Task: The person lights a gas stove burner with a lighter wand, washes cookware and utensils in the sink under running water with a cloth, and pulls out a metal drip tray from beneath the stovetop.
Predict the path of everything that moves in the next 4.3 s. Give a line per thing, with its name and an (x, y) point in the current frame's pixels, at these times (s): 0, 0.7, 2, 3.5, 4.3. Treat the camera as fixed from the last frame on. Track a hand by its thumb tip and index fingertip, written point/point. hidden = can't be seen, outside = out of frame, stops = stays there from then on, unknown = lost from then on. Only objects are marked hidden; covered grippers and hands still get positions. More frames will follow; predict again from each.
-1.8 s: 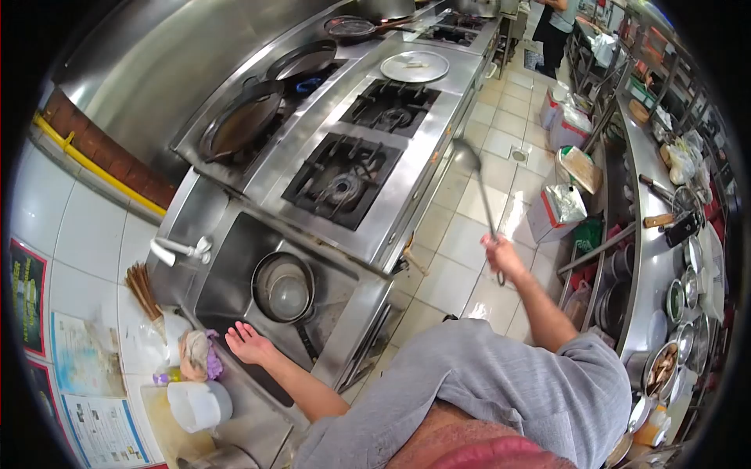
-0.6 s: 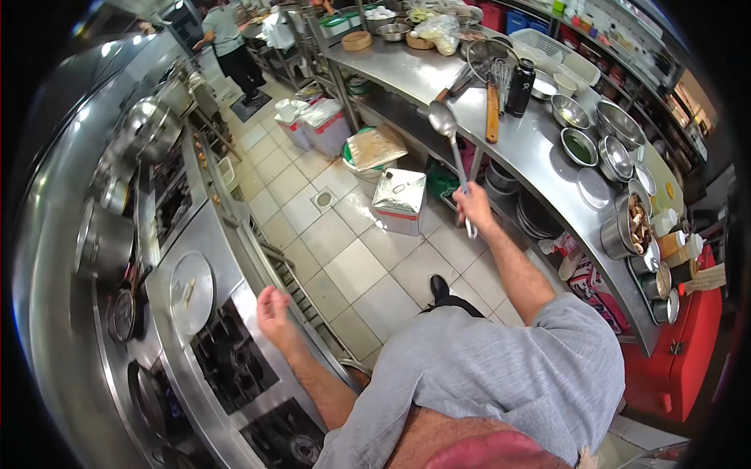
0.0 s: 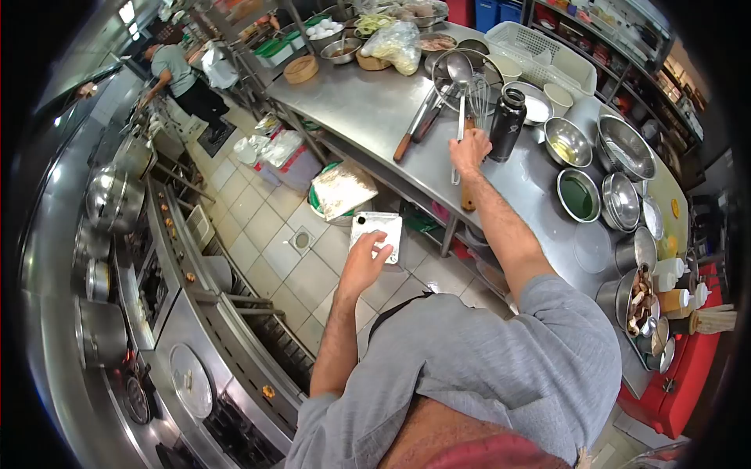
long steel spoon: (460, 103) (455, 95) (393, 125) (179, 360) (176, 357)
wooden-handled wire strainer and whisk: (469, 115) (462, 106) (406, 135) (180, 357) (182, 358)
pair of wooden-handled steel ladles: (425, 111) (431, 90) (343, 175) (199, 393) (197, 385)
left hand: (390, 249)/(384, 236) (430, 126)/(414, 108) (353, 244)/(348, 231) (215, 381)/(215, 395) (213, 371)/(217, 384)
right hand: (454, 141)/(464, 138) (455, 129)/(463, 123) (413, 174)/(415, 155) (193, 361)/(184, 357) (192, 350)/(183, 340)

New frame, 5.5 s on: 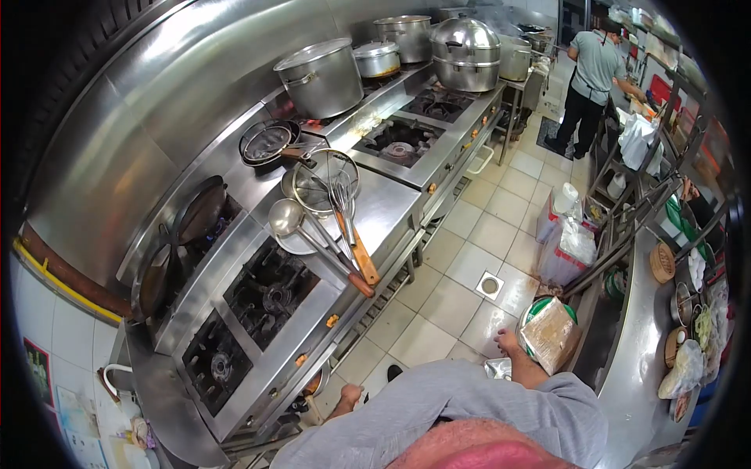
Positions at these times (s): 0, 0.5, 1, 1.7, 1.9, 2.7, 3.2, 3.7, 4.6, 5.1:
left hand: (365, 390)/(359, 393) (373, 385)/(363, 384) (362, 416)/(352, 416) outside outside outside outside outside (141, 432)/(141, 431) (149, 462)/(145, 453)
right hand: (494, 341)/(497, 334) (494, 353)/(495, 347) (483, 348)/(485, 344) (389, 401)/(390, 399) (340, 425)/(340, 420) outside outside/(188, 465) (201, 464)/(196, 457) outside outside

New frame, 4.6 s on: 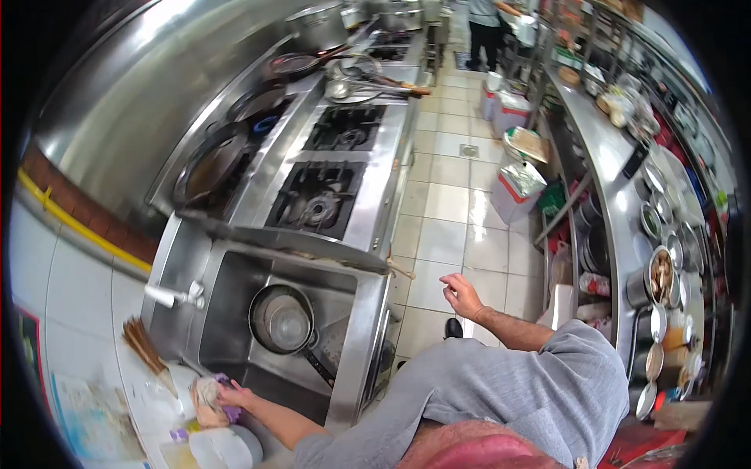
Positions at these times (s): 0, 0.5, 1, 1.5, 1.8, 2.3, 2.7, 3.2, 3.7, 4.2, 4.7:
large metal drip tray: hidden hidden hidden hidden hidden (416, 130) (416, 130) (416, 130) (414, 131) (422, 132) (444, 134)
left hand: (217, 381)/(214, 394) (322, 240)/(304, 239) (416, 144)/(403, 140) (417, 112)/(409, 108) (422, 131)/(416, 125) (409, 151)/(411, 148) (408, 154)/(411, 149) (410, 152)/(411, 148) (410, 153)/(412, 149) (410, 153)/(412, 148) (424, 155)/(417, 157)
right hand: (448, 289)/(444, 281) (536, 272)/(535, 260) (542, 278)/(543, 270) (545, 260)/(549, 260) (537, 245)/(541, 244) (511, 178)/(510, 178) (441, 137)/(440, 139) (411, 134)/(414, 144) (408, 137)/(406, 144) (424, 146)/(430, 148) (471, 147)/(480, 153)

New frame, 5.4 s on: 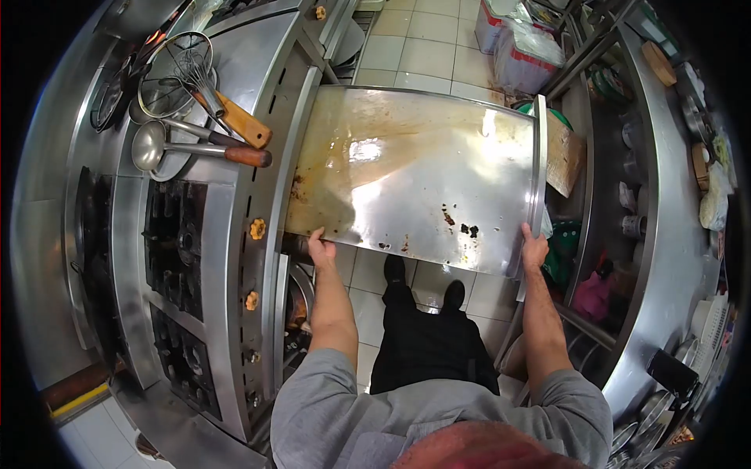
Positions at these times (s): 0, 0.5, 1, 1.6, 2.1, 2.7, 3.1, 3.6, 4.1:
large metal drip tray: (413, 176) (476, 181) (476, 185) (481, 184) (480, 137) (499, 64) (501, 33) (528, 13) (456, 161)
left hand: (321, 228)/(316, 220) (377, 242)/(372, 232) (363, 246)/(355, 236) (360, 244)/(349, 231) (364, 203)/(355, 194) (371, 121)/(362, 114) (372, 88)/(363, 86) (358, 82)/(343, 74) (209, 332)/(192, 308)
right hand: (525, 224)/(538, 234) (589, 242)/(593, 248) (613, 254)/(615, 258) (619, 249)/(623, 255) (623, 213)/(627, 218) (641, 159)/(647, 172) (662, 139)/(666, 150) (707, 165)/(705, 167) (715, 295)/(713, 287)

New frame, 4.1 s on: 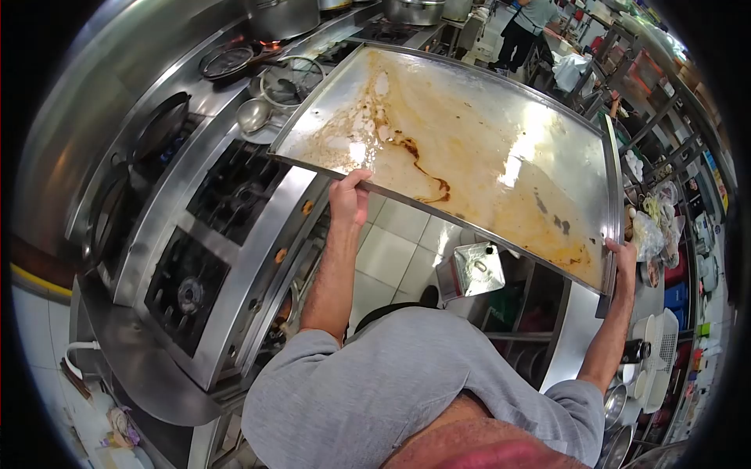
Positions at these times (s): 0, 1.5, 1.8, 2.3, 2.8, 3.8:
large metal drip tray: (460, 152) outside outside outside outside outside
left hand: (365, 172)/(359, 162) outside outside outside outside unknown
right hand: (608, 239)/(608, 240) outside outside outside outside unknown

